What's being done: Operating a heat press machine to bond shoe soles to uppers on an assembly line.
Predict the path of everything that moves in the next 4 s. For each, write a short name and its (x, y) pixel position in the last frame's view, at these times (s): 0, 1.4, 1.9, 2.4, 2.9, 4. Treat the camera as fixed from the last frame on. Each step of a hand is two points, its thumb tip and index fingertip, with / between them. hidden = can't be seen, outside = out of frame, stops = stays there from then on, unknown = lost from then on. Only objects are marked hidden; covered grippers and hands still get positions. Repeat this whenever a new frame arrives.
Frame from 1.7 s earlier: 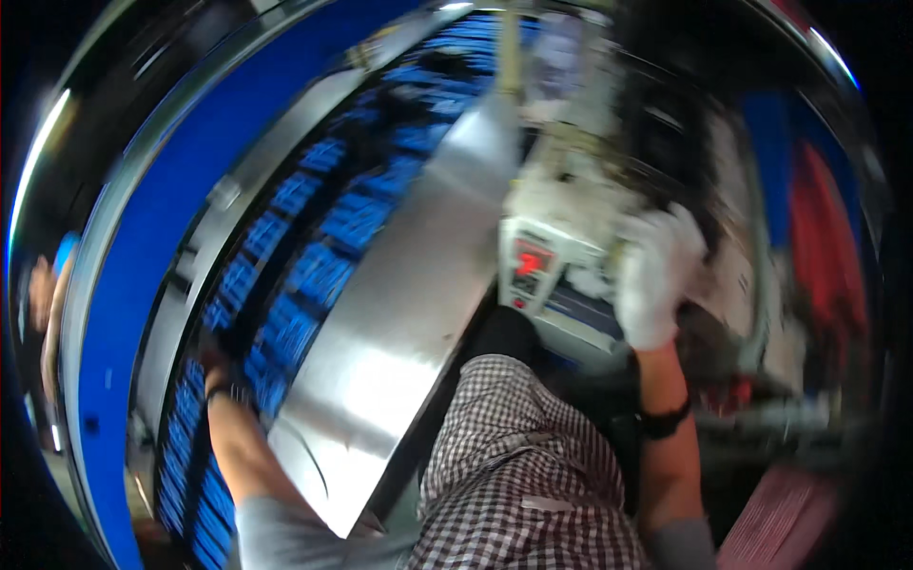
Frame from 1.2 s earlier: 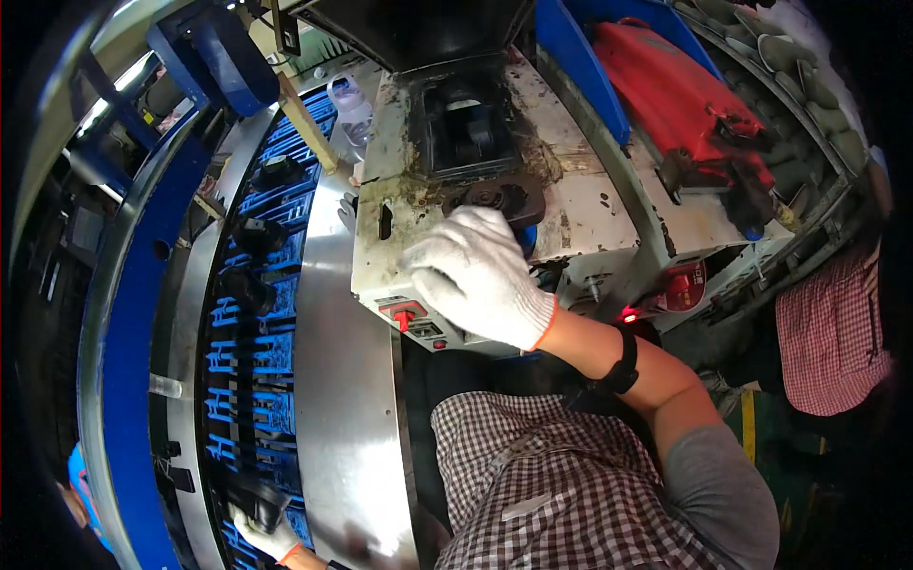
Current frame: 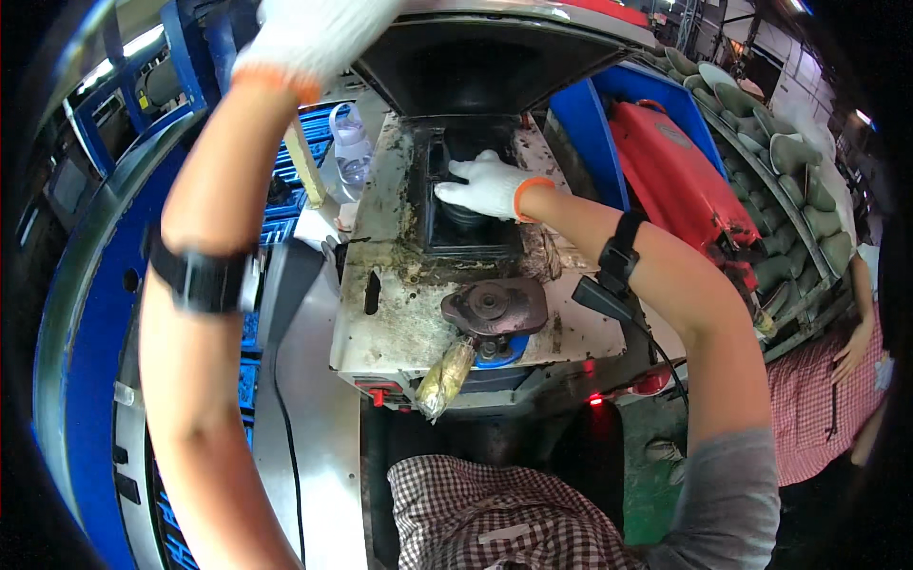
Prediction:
black shoe on a last: hidden hidden hidden (673, 203) (727, 259) (182, 391)
red press lid: (478, 50) (475, 168) (464, 173) stops
red press lid: (682, 185) (682, 185) (687, 198) (745, 123) (740, 111) (675, 109)
cam lock lever with taped handle: (756, 289) (756, 289) (745, 318) (728, 323) stops
left hand: outside (503, 230)/(479, 214) (689, 279)/(707, 239) (756, 132)/(755, 96) (758, 180)/(715, 91) (180, 369)/(186, 373)
right hand: (436, 193)/(456, 167) (697, 310)/(684, 296) (738, 340)/(736, 319) (669, 239)/(680, 196) (772, 262)/(739, 238) (588, 397)/(575, 378)

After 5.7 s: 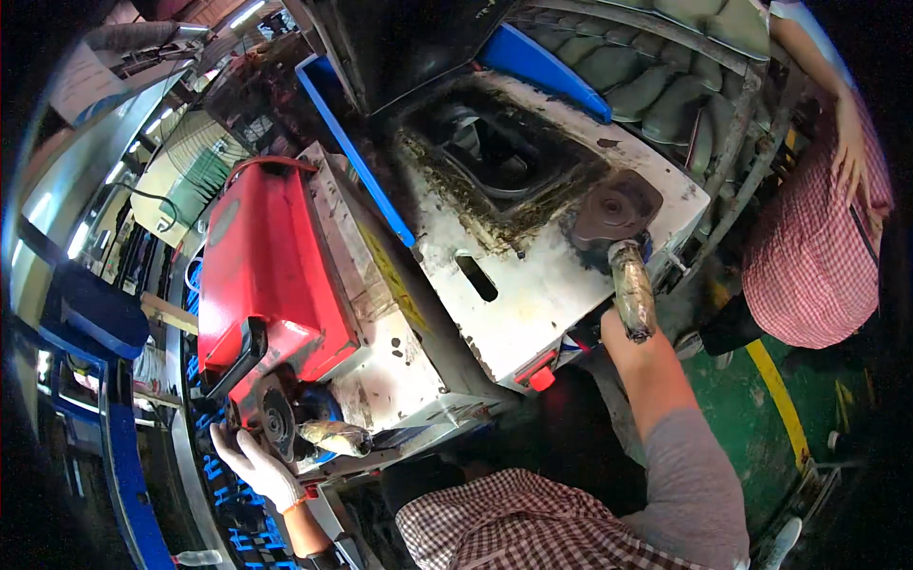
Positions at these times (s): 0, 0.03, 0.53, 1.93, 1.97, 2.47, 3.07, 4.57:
left hand: (236, 432)/(213, 423) (236, 432)/(213, 423) (243, 435)/(213, 429) (297, 460)/(276, 452) (297, 459)/(277, 452) unknown
right hand: (582, 246)/(583, 245) (581, 246)/(582, 245) (570, 302)/(567, 296) (502, 448)/(502, 445) stops

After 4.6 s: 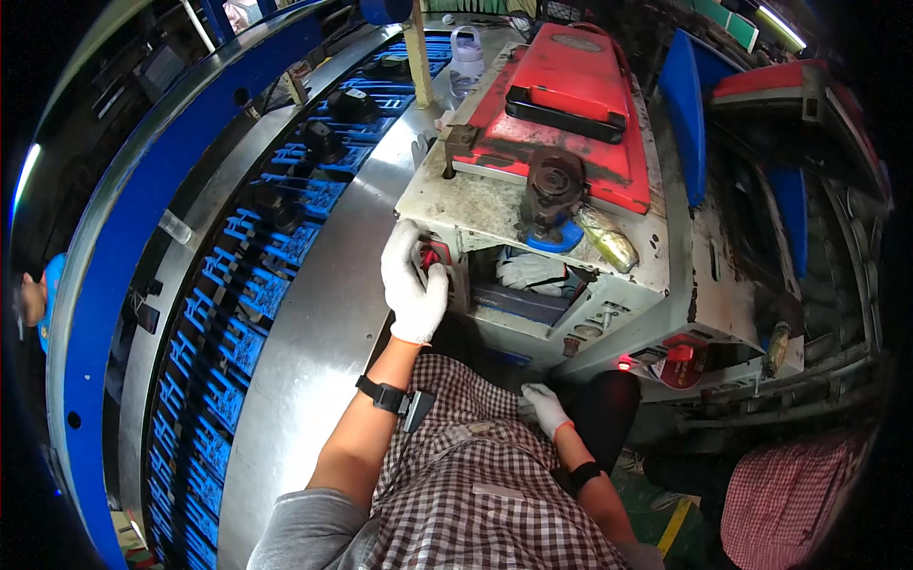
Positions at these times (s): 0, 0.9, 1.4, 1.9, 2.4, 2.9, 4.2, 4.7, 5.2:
black shoe on a last: hidden hidden hidden hidden hidden hidden (222, 387) (650, 273) (772, 214)
left hand: (432, 266)/(419, 229) (432, 198)/(448, 190) (427, 211)/(439, 201) (417, 210)/(430, 200) (411, 210)/(421, 197) (398, 217)/(393, 192) (196, 396)/(200, 383) (536, 380)/(528, 273) unknown
right hand: (524, 387)/(521, 386) (520, 388)/(518, 389) (519, 386)/(516, 387) (512, 386)/(511, 385) (510, 385)/(509, 384) (511, 386)/(509, 386) (516, 395)/(513, 389) (598, 408)/(651, 308) (776, 198)/(781, 185)

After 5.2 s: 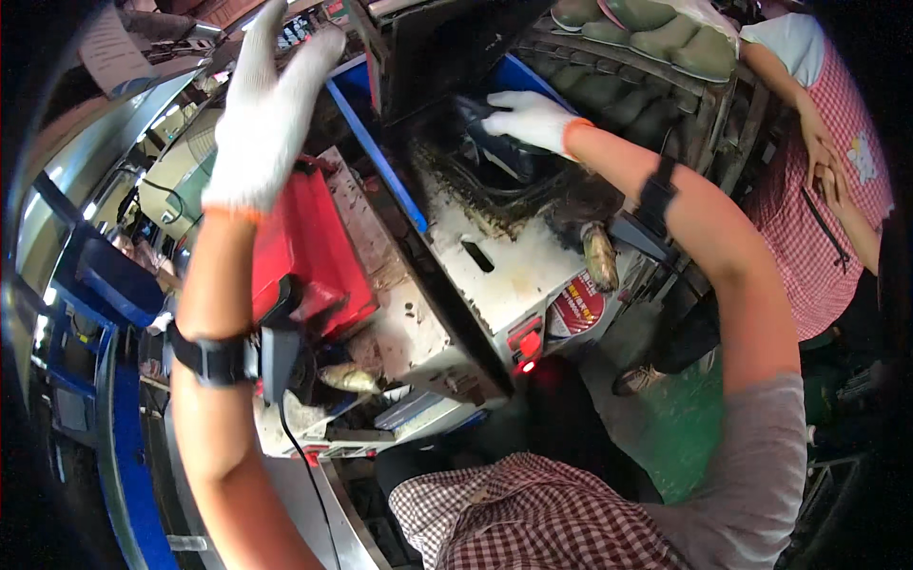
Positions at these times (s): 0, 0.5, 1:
black shoe on a last: (495, 142) (503, 154) (515, 168)
red press lid: (449, 50) (443, 53) (532, 94)
cam lock lever with taped handle: (591, 232) (591, 232) (587, 213)
left hand: (322, 36)/(282, 5) outside (502, 75)/(485, 36)
right hand: (484, 127)/(489, 101) (479, 162)/(482, 130) (567, 295)/(561, 273)

